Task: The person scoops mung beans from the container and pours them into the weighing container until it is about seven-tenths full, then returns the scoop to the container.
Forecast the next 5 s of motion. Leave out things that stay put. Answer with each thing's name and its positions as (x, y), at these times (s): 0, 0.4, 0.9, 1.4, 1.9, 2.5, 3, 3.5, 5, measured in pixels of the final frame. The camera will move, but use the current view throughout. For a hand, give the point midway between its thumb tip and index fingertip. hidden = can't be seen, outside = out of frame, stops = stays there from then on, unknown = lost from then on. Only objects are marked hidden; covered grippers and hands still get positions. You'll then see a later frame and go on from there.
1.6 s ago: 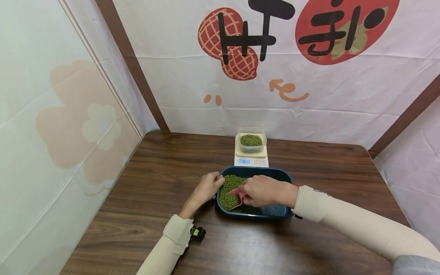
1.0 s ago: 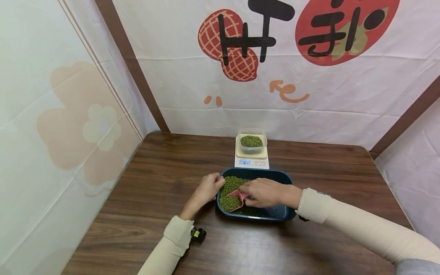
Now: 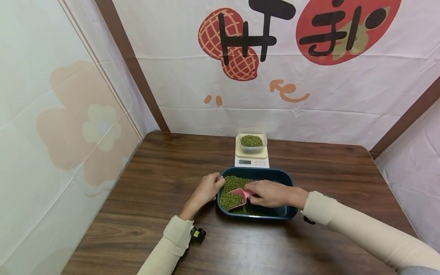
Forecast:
pink plastic scoop: (236, 199) (237, 198) (240, 193) (244, 191) (249, 186) (256, 178) (258, 173) (260, 166) (265, 143)
right hand: (239, 198) (240, 197) (244, 194) (249, 191) (255, 187) (261, 181) (263, 175) (263, 168) (268, 148)

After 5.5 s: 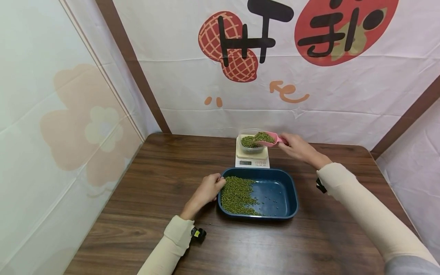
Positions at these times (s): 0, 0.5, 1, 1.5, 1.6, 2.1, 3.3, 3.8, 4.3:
right hand: (269, 143) (269, 140) (267, 140) (265, 138) (265, 138) (267, 138) (269, 135) stops

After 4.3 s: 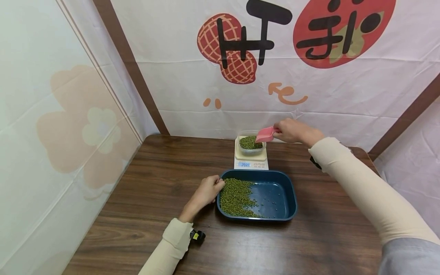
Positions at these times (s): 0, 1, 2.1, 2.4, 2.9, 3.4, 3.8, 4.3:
pink plastic scoop: (266, 134) (265, 139) (251, 163) (247, 175) (242, 186) (241, 192) (242, 194) hidden
right hand: (267, 135) (267, 142) (255, 164) (252, 174) (247, 186) (246, 193) (247, 195) unknown

